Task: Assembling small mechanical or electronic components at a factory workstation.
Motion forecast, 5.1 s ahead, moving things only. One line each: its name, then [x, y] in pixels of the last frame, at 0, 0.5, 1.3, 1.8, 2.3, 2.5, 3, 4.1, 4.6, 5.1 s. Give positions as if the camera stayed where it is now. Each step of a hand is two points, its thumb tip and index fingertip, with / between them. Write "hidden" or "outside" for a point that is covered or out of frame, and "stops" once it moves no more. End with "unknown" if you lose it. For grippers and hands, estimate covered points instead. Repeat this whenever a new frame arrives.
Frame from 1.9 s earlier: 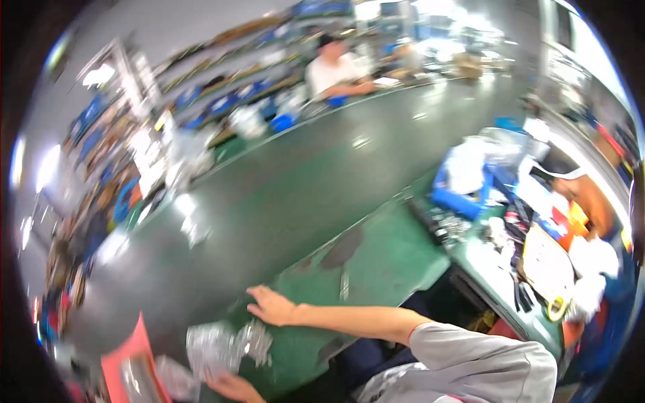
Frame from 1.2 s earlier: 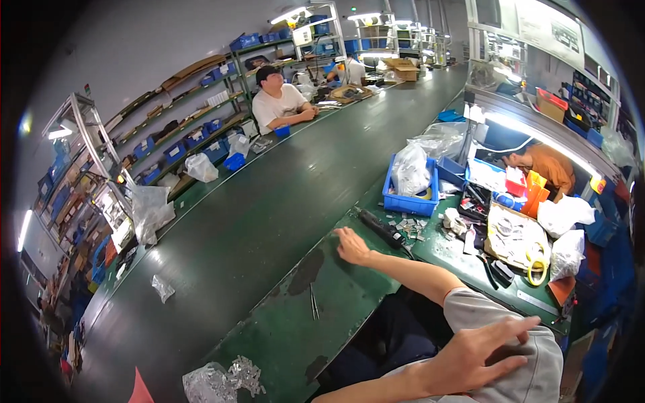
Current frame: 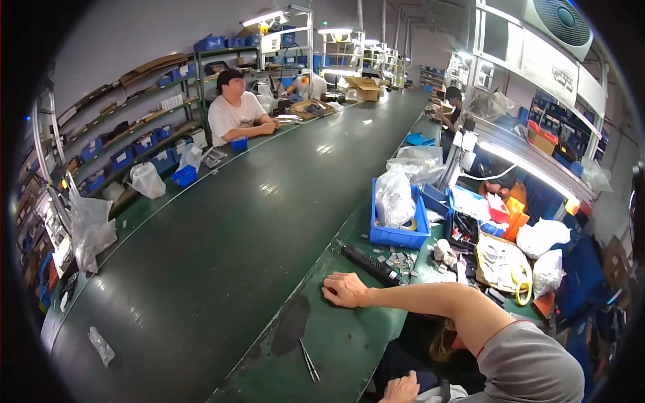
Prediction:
left hand: [412, 385]/[409, 381] [424, 391]/[416, 394] [429, 398]/[419, 398] [421, 394]/[417, 395] [419, 397]/[415, 398] [417, 395]/[412, 396] [417, 396]/[411, 397] [410, 394]/[406, 397] stops

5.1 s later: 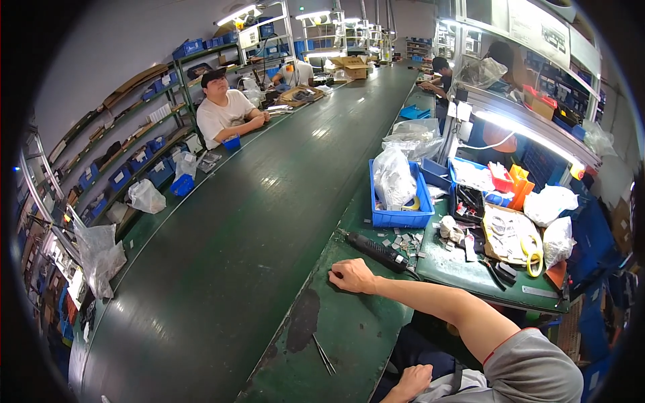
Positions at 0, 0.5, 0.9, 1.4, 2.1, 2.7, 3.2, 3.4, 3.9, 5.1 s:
left hand: [428, 376]/[423, 375] [429, 367]/[424, 371] [441, 371]/[428, 379] [370, 372]/[350, 402] [351, 388]/outside outside outside outside [403, 394]/[389, 377] unknown
right hand: [329, 275]/[338, 276] [329, 275]/[339, 278] [329, 278]/[338, 281] [328, 270]/[342, 273] [331, 265]/[342, 266] [334, 258]/[346, 257] [339, 256]/[348, 255] [335, 261]/[343, 260] [326, 272]/[334, 271] [329, 267]/[336, 265]

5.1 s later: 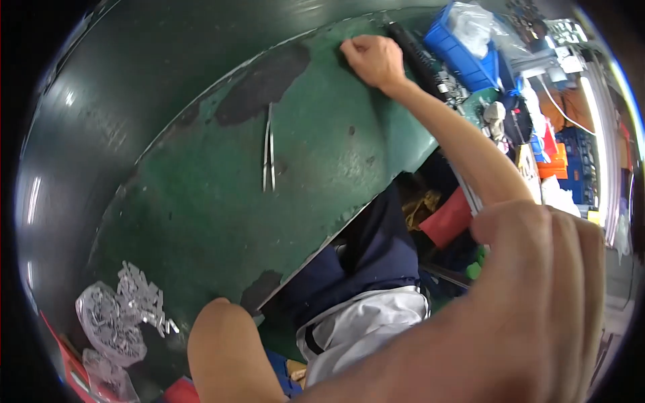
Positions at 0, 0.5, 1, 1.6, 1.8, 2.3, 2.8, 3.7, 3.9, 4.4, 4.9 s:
metal tweezers: [269, 149] [269, 149] [269, 149] [269, 149] [269, 149] [238, 133] [278, 32] [257, 54] [248, 54] [257, 63] [245, 39]
right hand: [343, 44]/[351, 51] [340, 43]/[350, 41] [359, 49]/[359, 46] [315, 98]/[299, 83] [311, 128]/[290, 114] [251, 138]/[240, 131] [279, 45]/[275, 31] [248, 69]/[253, 57] [247, 70]/[250, 63] [250, 67]/[251, 61] [240, 43]/[240, 45]

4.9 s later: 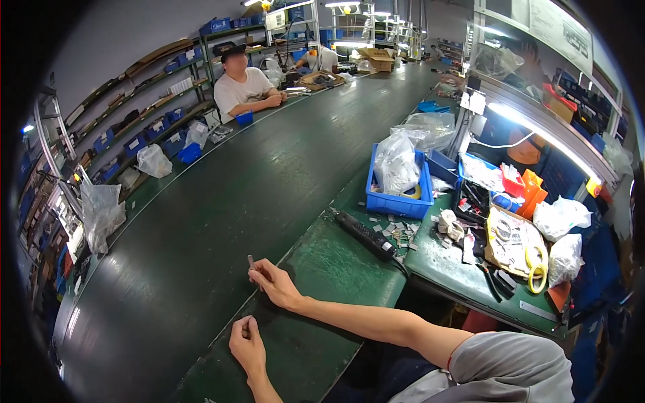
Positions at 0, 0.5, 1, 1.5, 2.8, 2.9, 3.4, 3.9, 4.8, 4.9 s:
metal tweezers: [253, 270] [249, 277] [251, 274] [249, 277] [248, 281] [245, 288] [246, 294] [245, 292] [246, 289] [247, 287]
right hand: [251, 273]/[252, 272] [247, 282]/[248, 281] [249, 279]/[248, 279] [248, 282]/[248, 281] [248, 286]/[247, 282] [245, 295]/[244, 289] [243, 301]/[242, 295] [244, 301]/[242, 295] [245, 298]/[241, 293] [246, 296]/[242, 291]

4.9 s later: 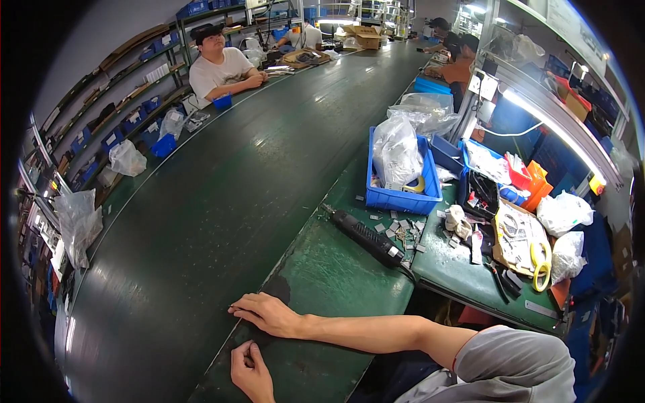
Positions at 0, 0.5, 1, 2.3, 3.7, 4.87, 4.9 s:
metal tweezers: [237, 308] [231, 299] [241, 301] [241, 294] [244, 286] [248, 272] [249, 272]
right hand: [236, 317]/[231, 310] [237, 310]/[233, 308] [238, 307]/[232, 301] [239, 297]/[232, 293] [239, 293]/[229, 285] [240, 276]/[240, 284] [240, 277]/[240, 285]

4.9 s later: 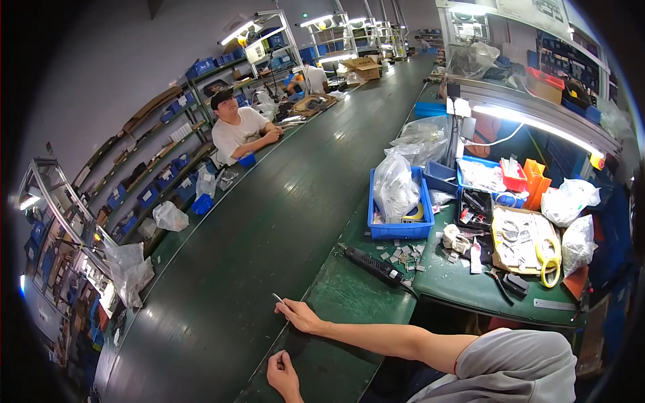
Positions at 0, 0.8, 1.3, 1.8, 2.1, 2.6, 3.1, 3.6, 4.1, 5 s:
metal tweezers: [282, 301] [277, 312] [272, 327] [272, 327] [272, 321] [275, 327] hidden hidden hidden hidden
right hand: [275, 305]/[276, 312] [272, 317]/[277, 319] [270, 331]/[279, 328] [271, 329]/[279, 327] [270, 327]/[271, 322] [274, 331]/[266, 325] [272, 325]/[267, 320] [273, 319]/[272, 315] [272, 321]/[272, 318] [275, 313]/[275, 310]

